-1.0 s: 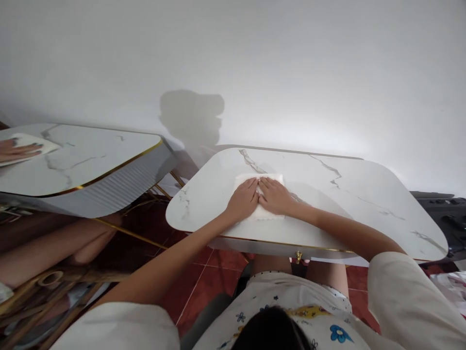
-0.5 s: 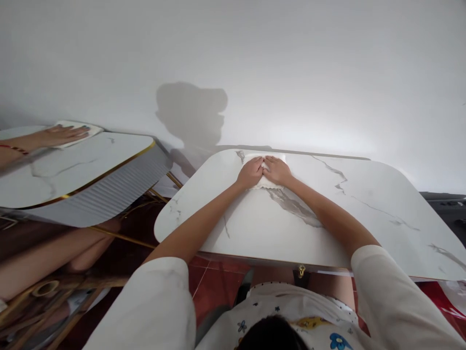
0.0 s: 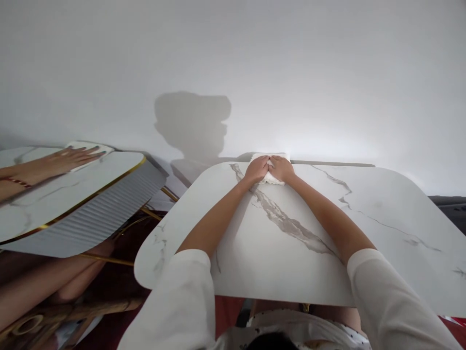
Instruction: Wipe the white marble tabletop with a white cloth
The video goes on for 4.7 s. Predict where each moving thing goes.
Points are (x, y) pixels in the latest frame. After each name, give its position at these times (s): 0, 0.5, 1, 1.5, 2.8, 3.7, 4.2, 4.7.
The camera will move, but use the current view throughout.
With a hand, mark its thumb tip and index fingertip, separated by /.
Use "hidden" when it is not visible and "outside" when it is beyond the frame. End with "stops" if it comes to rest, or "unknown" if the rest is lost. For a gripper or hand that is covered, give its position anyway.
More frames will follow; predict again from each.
white cloth: (269, 168) (283, 175) (270, 202) (250, 241) (279, 185) (293, 172) (290, 198) (277, 245)
left hand: (266, 163)/(272, 159) (279, 170)/(284, 163) (266, 197)/(275, 186) (245, 238)/(254, 215) (277, 181)/(282, 171) (291, 168)/(296, 163) (286, 195)/(292, 183) (275, 240)/(277, 218)
right hand: (269, 164)/(269, 159) (282, 172)/(284, 163) (269, 201)/(273, 186) (247, 242)/(250, 218) (280, 182)/(278, 172) (296, 170)/(293, 161) (290, 197)/(289, 183) (280, 244)/(276, 220)

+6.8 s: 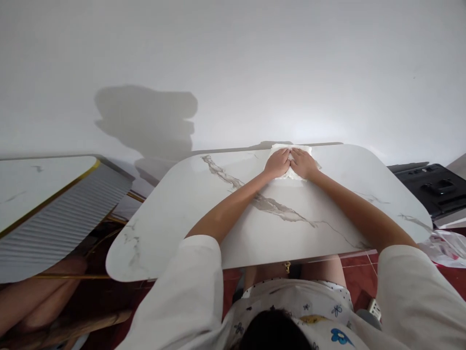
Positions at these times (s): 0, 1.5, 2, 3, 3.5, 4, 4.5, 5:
white cloth: (291, 161) (302, 185) (287, 162) (306, 160) (304, 180) (312, 215) (332, 198) (305, 167)
left hand: (287, 159)/(291, 151) (301, 182)/(302, 170) (284, 158)/(288, 151) (303, 157)/(307, 149) (301, 178)/(305, 166) (310, 213)/(313, 194) (331, 196)/(330, 180) (304, 164)/(306, 156)
right hand: (292, 160)/(290, 150) (305, 182)/(300, 170) (289, 158)/(285, 151) (308, 158)/(306, 149) (306, 179)/(303, 166) (316, 215)/(311, 195) (335, 196)/(328, 181) (309, 164)/(304, 155)

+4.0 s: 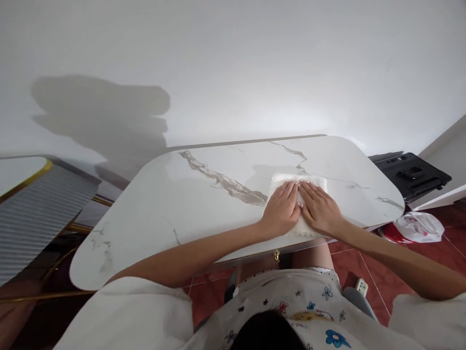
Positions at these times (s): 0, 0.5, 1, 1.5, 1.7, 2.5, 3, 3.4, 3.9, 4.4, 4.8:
white cloth: (299, 204) (318, 187) (291, 159) (287, 144) (291, 145) (312, 183) (334, 205) (327, 178) (303, 155) (301, 143) (312, 146)
left hand: (297, 203)/(299, 184) (316, 185)/(315, 170) (290, 156)/(292, 148) (286, 141)/(288, 139) (291, 142)/(293, 139) (311, 182)/(311, 168) (335, 204)/(335, 187) (327, 175)/(329, 164) (300, 152)/(303, 145) (300, 142)/(302, 137) (311, 145)/(312, 139)
right hand: (302, 204)/(297, 185) (320, 185)/(313, 171) (295, 156)/(289, 147) (291, 141)/(286, 135) (296, 143)/(291, 135) (314, 183)/(311, 169) (338, 205)/(331, 186) (331, 175)/(325, 163) (305, 152)/(300, 144) (304, 141)/(300, 135) (315, 144)/(311, 138)

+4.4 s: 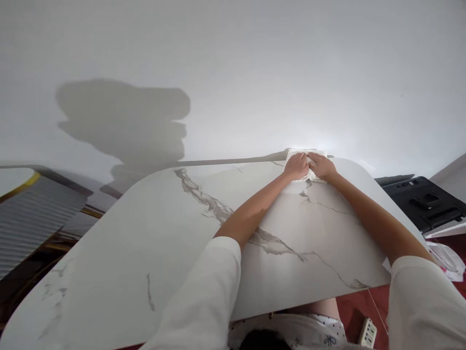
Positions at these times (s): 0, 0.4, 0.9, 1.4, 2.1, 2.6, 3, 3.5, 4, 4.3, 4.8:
white cloth: (307, 164) (319, 169) (327, 193) (342, 249) (350, 201) (316, 167) (313, 162) (332, 171) (358, 214) (383, 233) (377, 192)
left hand: (306, 163)/(308, 157) (318, 168)/(319, 161) (327, 192)/(328, 180) (345, 250)/(342, 225) (355, 203)/(353, 188) (318, 167)/(319, 159) (317, 161)/(316, 156) (336, 171)/(336, 161) (363, 216)/(362, 197) (392, 235)/(387, 214) (383, 194)/(380, 182)
right hand: (310, 162)/(306, 155) (323, 167)/(318, 159) (331, 193)/(327, 179) (348, 249)/(340, 224) (357, 200)/(348, 186) (320, 164)/(316, 157) (318, 158)/(312, 153) (339, 168)/(333, 159) (368, 212)/(360, 196) (396, 231)/(383, 212) (384, 190)/(375, 179)

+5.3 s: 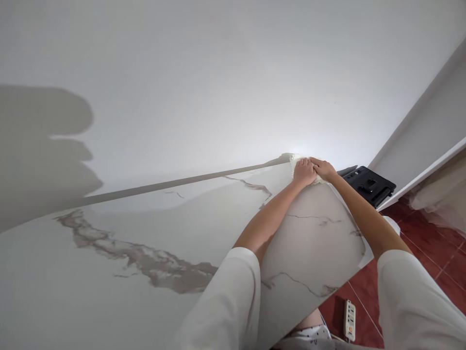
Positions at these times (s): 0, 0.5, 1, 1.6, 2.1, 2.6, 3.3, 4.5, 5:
white cloth: (307, 168) (286, 174) (176, 214) (29, 233) outside hidden outside (126, 238) outside
left hand: (314, 167)/(311, 160) (289, 175)/(287, 165) (172, 218)/(178, 199) (10, 227)/(42, 211) outside unknown
right hand: (315, 166)/(308, 159) (291, 171)/(285, 164) (174, 210)/(173, 202) (19, 229)/(40, 215) outside unknown

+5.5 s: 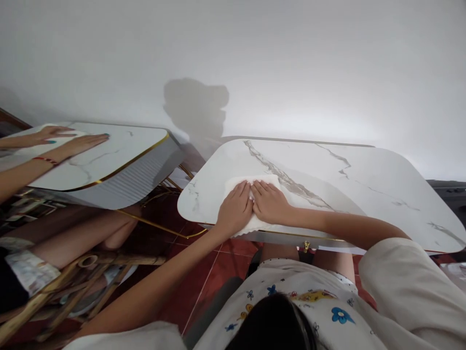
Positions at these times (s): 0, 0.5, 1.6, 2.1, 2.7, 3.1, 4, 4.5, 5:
white cloth: (251, 203) (267, 173) (285, 151) (279, 170) (260, 211) (282, 202) (290, 153) (298, 159) (292, 182)
left hand: (249, 198)/(251, 183) (265, 170)/(266, 161) (283, 147)/(286, 141) (277, 164)/(280, 156) (259, 206)/(260, 189) (280, 197)/(281, 181) (288, 148)/(290, 143) (296, 154)/(299, 148) (289, 178)/(292, 167)
right hand: (251, 201)/(250, 185) (270, 172)/(265, 163) (287, 148)/(286, 142) (281, 166)/(279, 157) (262, 210)/(260, 192) (284, 199)/(279, 184) (293, 150)/(289, 143) (300, 156)/(298, 149) (294, 180)/(292, 169)

